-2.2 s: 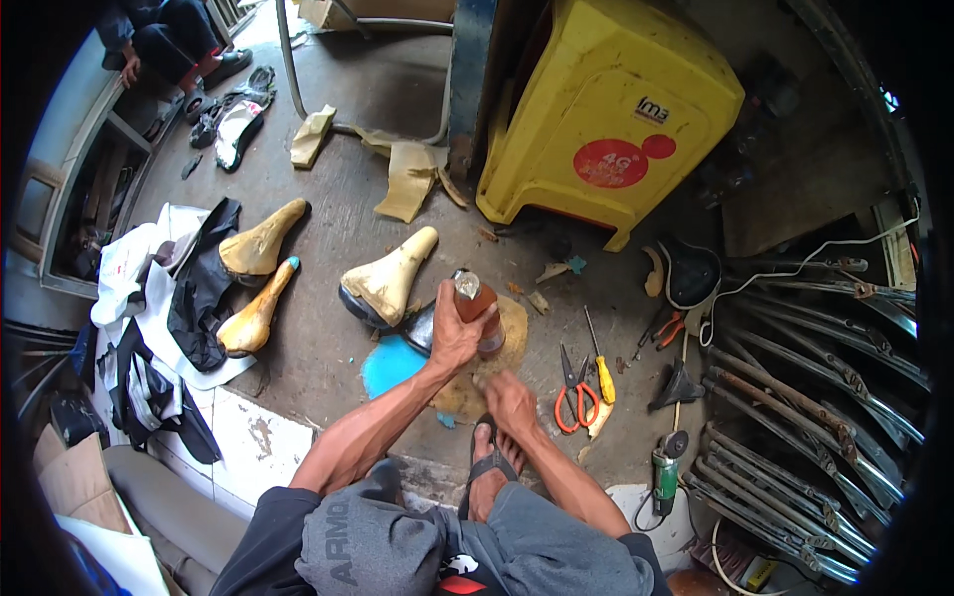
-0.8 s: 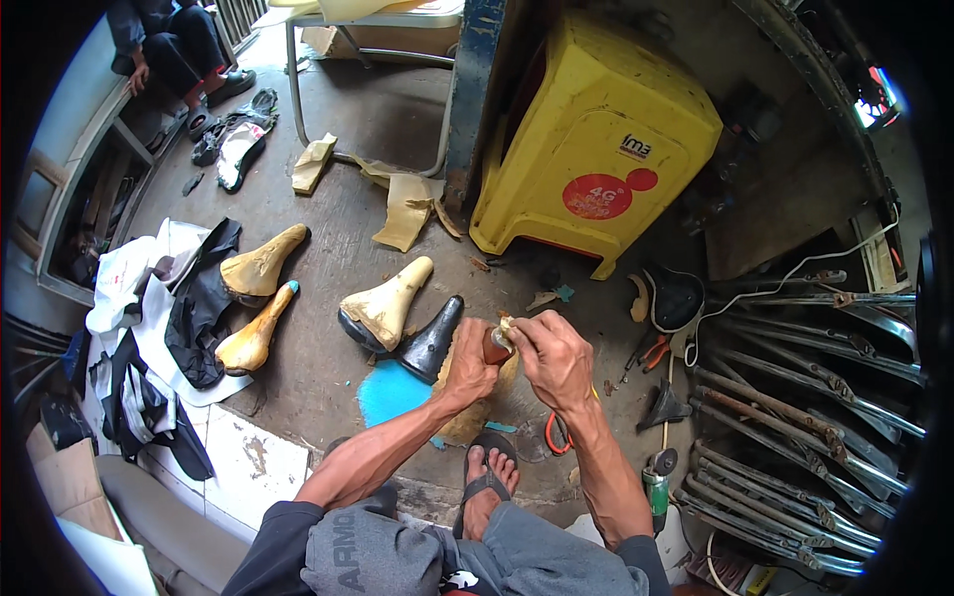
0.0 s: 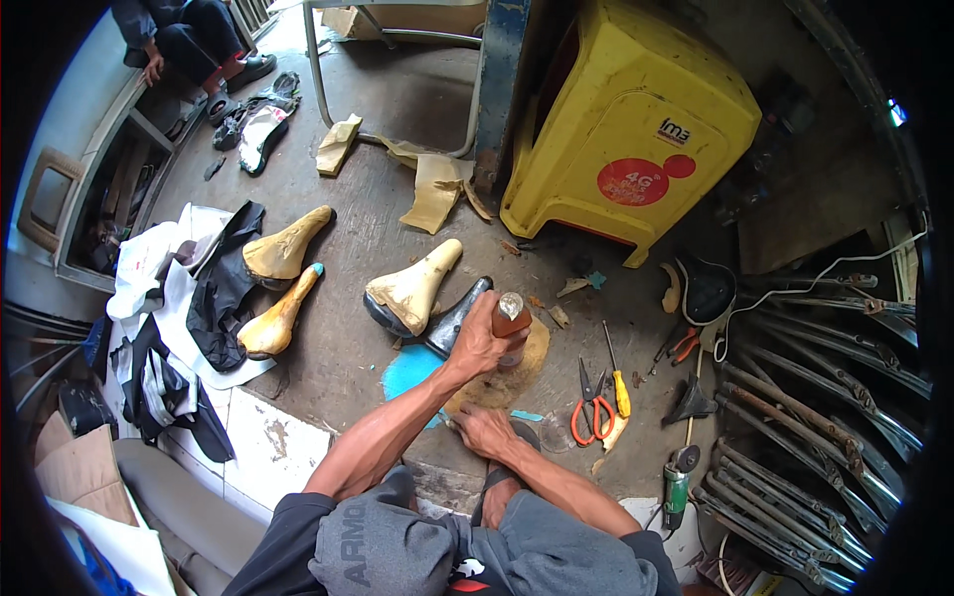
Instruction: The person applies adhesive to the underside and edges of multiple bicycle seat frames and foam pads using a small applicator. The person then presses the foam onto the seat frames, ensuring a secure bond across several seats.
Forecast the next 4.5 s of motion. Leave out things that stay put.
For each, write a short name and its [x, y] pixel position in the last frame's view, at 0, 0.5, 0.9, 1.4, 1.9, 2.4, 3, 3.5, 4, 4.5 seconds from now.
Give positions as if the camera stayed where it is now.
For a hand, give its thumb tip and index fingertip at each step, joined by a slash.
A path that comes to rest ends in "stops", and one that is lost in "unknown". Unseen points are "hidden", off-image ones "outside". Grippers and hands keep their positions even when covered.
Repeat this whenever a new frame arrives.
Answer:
bottle of amber glue: [510, 322] [513, 324] [429, 274] [314, 350] [331, 333] stops
small foam applicator: [452, 423] [478, 411] [499, 401] [526, 387] [517, 389] [566, 374] [563, 392] [606, 381] [546, 275] [546, 275]
left hand: [530, 332]/[512, 305] [531, 329]/[511, 303] [429, 265]/[404, 246] [311, 338]/[284, 331] [339, 326]/[311, 324] [341, 336]/[301, 325] [405, 392]/[384, 370] [393, 413]/[384, 396] [397, 435]/[387, 414] [402, 434]/[391, 414]
right hand: [464, 420]/[465, 413] [507, 407]/[510, 407] [503, 410]/[507, 410] [525, 390]/[526, 390] [521, 391]/[522, 385] [569, 375]/[566, 376] [570, 385]/[571, 393] [595, 392]/[618, 372] [609, 369]/[610, 375] [661, 307]/[678, 292]

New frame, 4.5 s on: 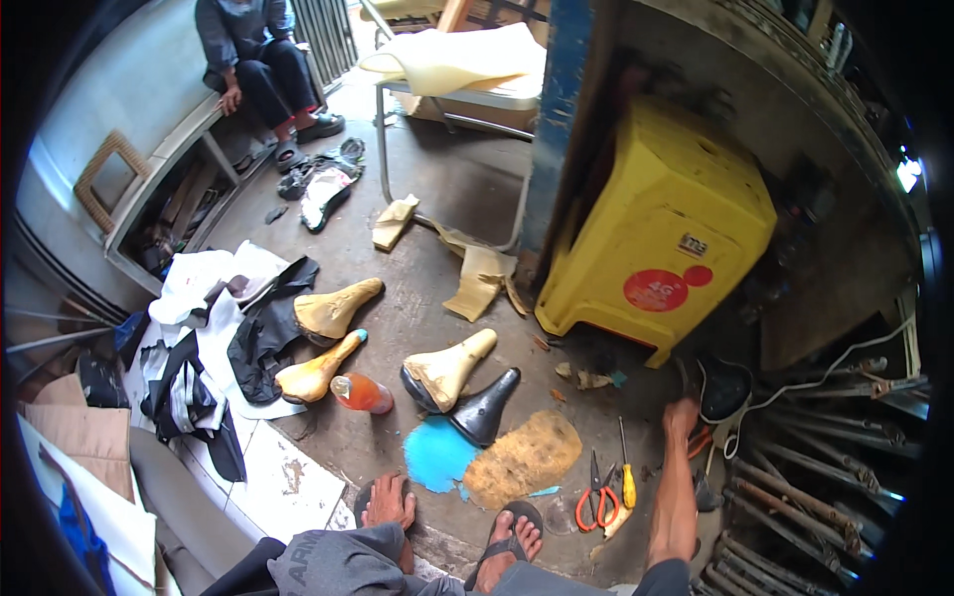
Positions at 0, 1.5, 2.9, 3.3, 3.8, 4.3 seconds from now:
crescent-shaped tan foam piece: [684, 380] [473, 462] [431, 320] stops
blue foam sheet: [440, 454] [440, 454] [440, 454] [440, 454] [440, 454] [448, 473]
left hand: [404, 500]/[396, 481] [428, 469]/[435, 466] [391, 507]/[386, 503] [396, 511]/[363, 497] [414, 458]/[390, 435] [438, 465]/[418, 449]
right hand: [663, 403]/[681, 388] [495, 461]/[498, 456] [474, 510]/[481, 527] [482, 514]/[480, 534] stops

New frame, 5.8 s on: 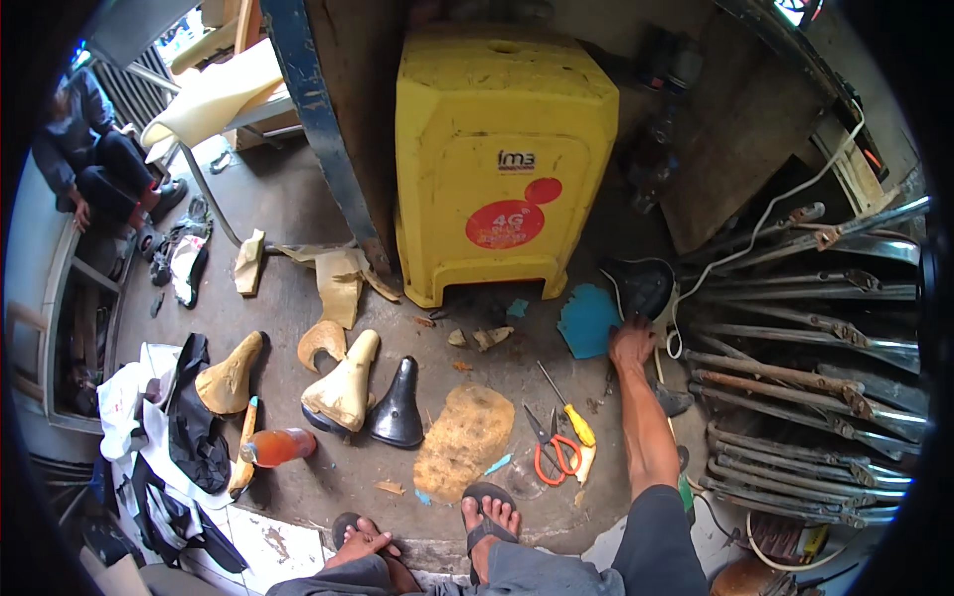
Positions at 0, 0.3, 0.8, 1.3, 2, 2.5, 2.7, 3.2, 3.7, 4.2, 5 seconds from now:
white foam seat pad: hidden [620, 280] [465, 413] [375, 484] [393, 488] [378, 517] [374, 519] [422, 483] [392, 473] [412, 473] [468, 437]
black bicycle seat shell: [642, 288] [634, 288] [563, 356] [426, 463] [439, 481] [420, 488] [417, 492] [409, 496] [401, 489] [431, 496] hidden
left hand: [388, 537]/[394, 551] [389, 540]/[397, 553] [449, 424]/[424, 386] [383, 439]/[407, 417] [400, 456]/[427, 424] [393, 461]/[420, 421] [390, 463]/[418, 423] [378, 467]/[395, 419] [373, 452]/[385, 417] [406, 473]/[408, 453] [439, 482]/[416, 441]
right hand: [621, 328]/[631, 321] [636, 308]/[637, 305] [519, 441]/[511, 436] [442, 462]/[454, 426] [480, 446]/[486, 437] [473, 462]/[478, 453] [469, 467]/[475, 457] [478, 459]/[479, 458] [452, 488]/[453, 458] [489, 465]/[476, 444] [533, 428]/[515, 416]

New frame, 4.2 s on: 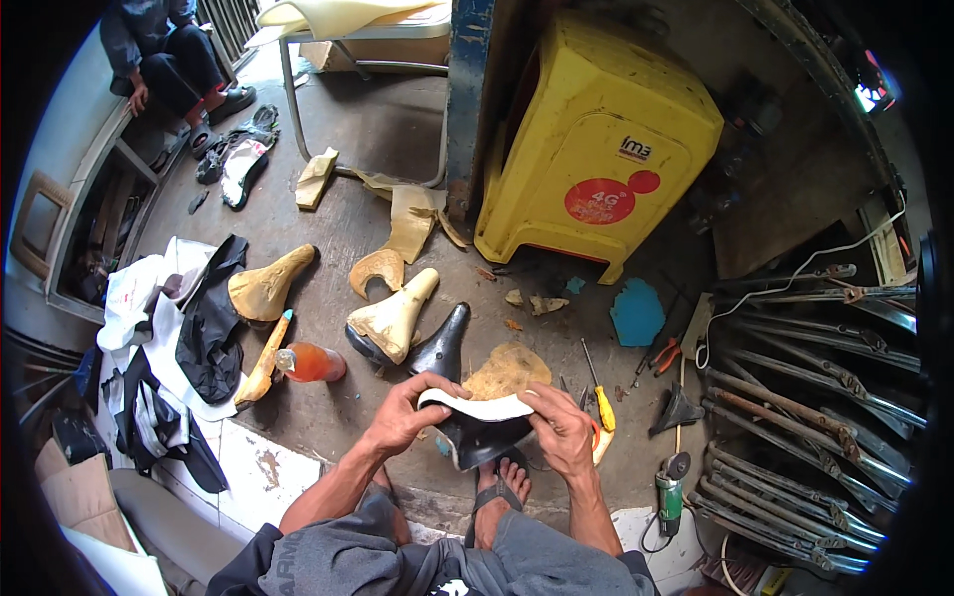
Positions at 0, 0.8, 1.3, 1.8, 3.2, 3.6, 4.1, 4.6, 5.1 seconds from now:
bottle of amber glue: [310, 362] [310, 362] [310, 362] [310, 362] [310, 362] [310, 362] [310, 360] [356, 396] [373, 408]
small foam applicator: [514, 298] [514, 298] [514, 298] [514, 298] [514, 298] [514, 298] [516, 296] [474, 348] [423, 385]
white foam seat pad: [480, 405] [525, 385] [500, 422] [494, 425] [418, 421] [397, 440] stops
black bicycle seat shell: [483, 435] hidden hidden hidden [620, 381] [624, 371] stops
left hand: [449, 412]/[456, 392] [478, 428]/[463, 382] [501, 467]/[479, 401] [492, 465]/[481, 406] [391, 439]/[392, 412] [370, 462]/[357, 441] [333, 370]/[301, 347] [374, 415]/[357, 390] [388, 421]/[368, 405]
right hand: [529, 420]/[523, 397] [578, 393]/[561, 379] [509, 409]/[506, 408] [509, 409]/[500, 408] [647, 410]/[639, 398] [639, 408]/[647, 405] [526, 311]/[525, 299] [489, 354]/[485, 347] [439, 392]/[437, 379]

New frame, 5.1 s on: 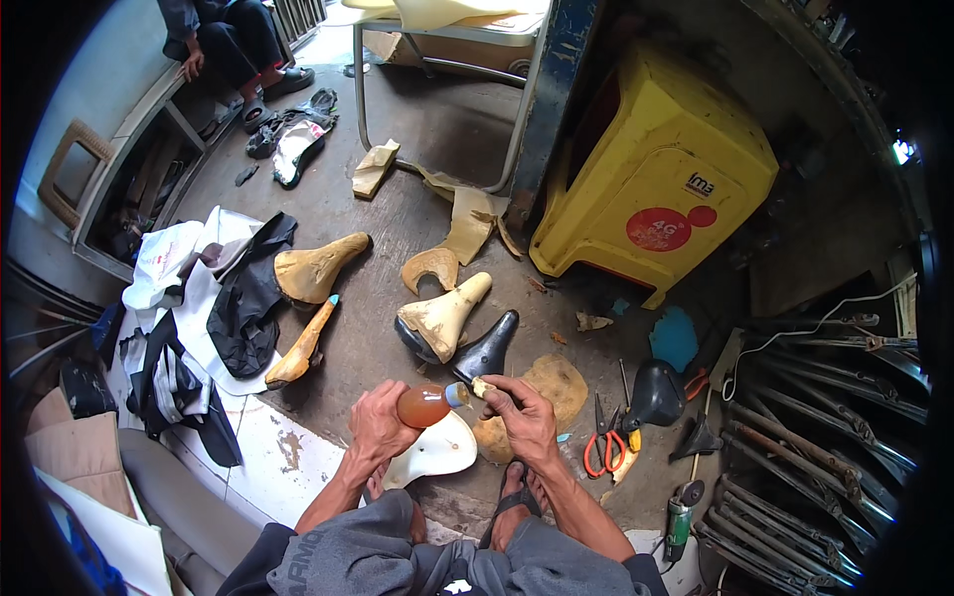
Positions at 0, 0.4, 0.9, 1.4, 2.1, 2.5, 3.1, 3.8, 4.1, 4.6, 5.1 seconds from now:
bottle of amber glue: [426, 404] [425, 407] [420, 401] [341, 362] stops
small foam applicator: [480, 386] [471, 386] [450, 410] [502, 387] [464, 419] [475, 413] [482, 404] [494, 399] hidden hidden hidden
white foam seat pad: [437, 448] [437, 448] [437, 448] [437, 448] [426, 445] [441, 447] [455, 440] [488, 443] [491, 436] [491, 413] [484, 382]
left hand: [427, 417]/[409, 400] [427, 419]/[408, 402] [416, 412]/[401, 397] [366, 366]/[343, 355] [405, 415]/[414, 414] [392, 406]/[446, 411] [416, 404]/[467, 411] [473, 421]/[492, 419] [489, 432]/[486, 413] [492, 424]/[469, 380] [473, 390]/[454, 361]
right hand: [488, 395]/[485, 382] [484, 393]/[479, 380] [460, 414]/[451, 415] [524, 381]/[511, 388] [473, 418]/[468, 415] [488, 411]/[477, 411] [489, 407]/[488, 402] [508, 409]/[502, 398] [518, 419]/[510, 410] [515, 434]/[519, 431] [479, 452]/[477, 446]

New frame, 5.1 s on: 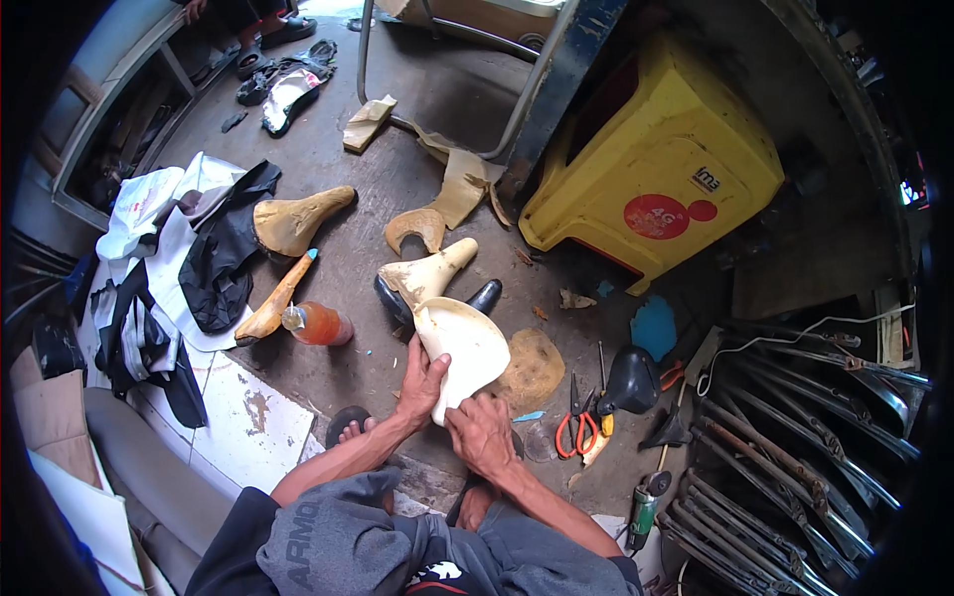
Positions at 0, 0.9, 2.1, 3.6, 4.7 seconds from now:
bottle of amber glue: [317, 325] [317, 325] [385, 354] [332, 332] [332, 332]
white foam seat pad: [464, 350] [459, 351] [407, 395] [406, 395] [421, 387]
left hand: [449, 358]/[430, 327] [398, 334]/[442, 332] [384, 356]/[366, 343] [384, 403]/[382, 386] [401, 400]/[392, 396]
right hand: [451, 424]/[449, 417] [429, 398]/[425, 388] [442, 353]/[442, 340] [413, 372]/[420, 373] [433, 400]/[443, 405]

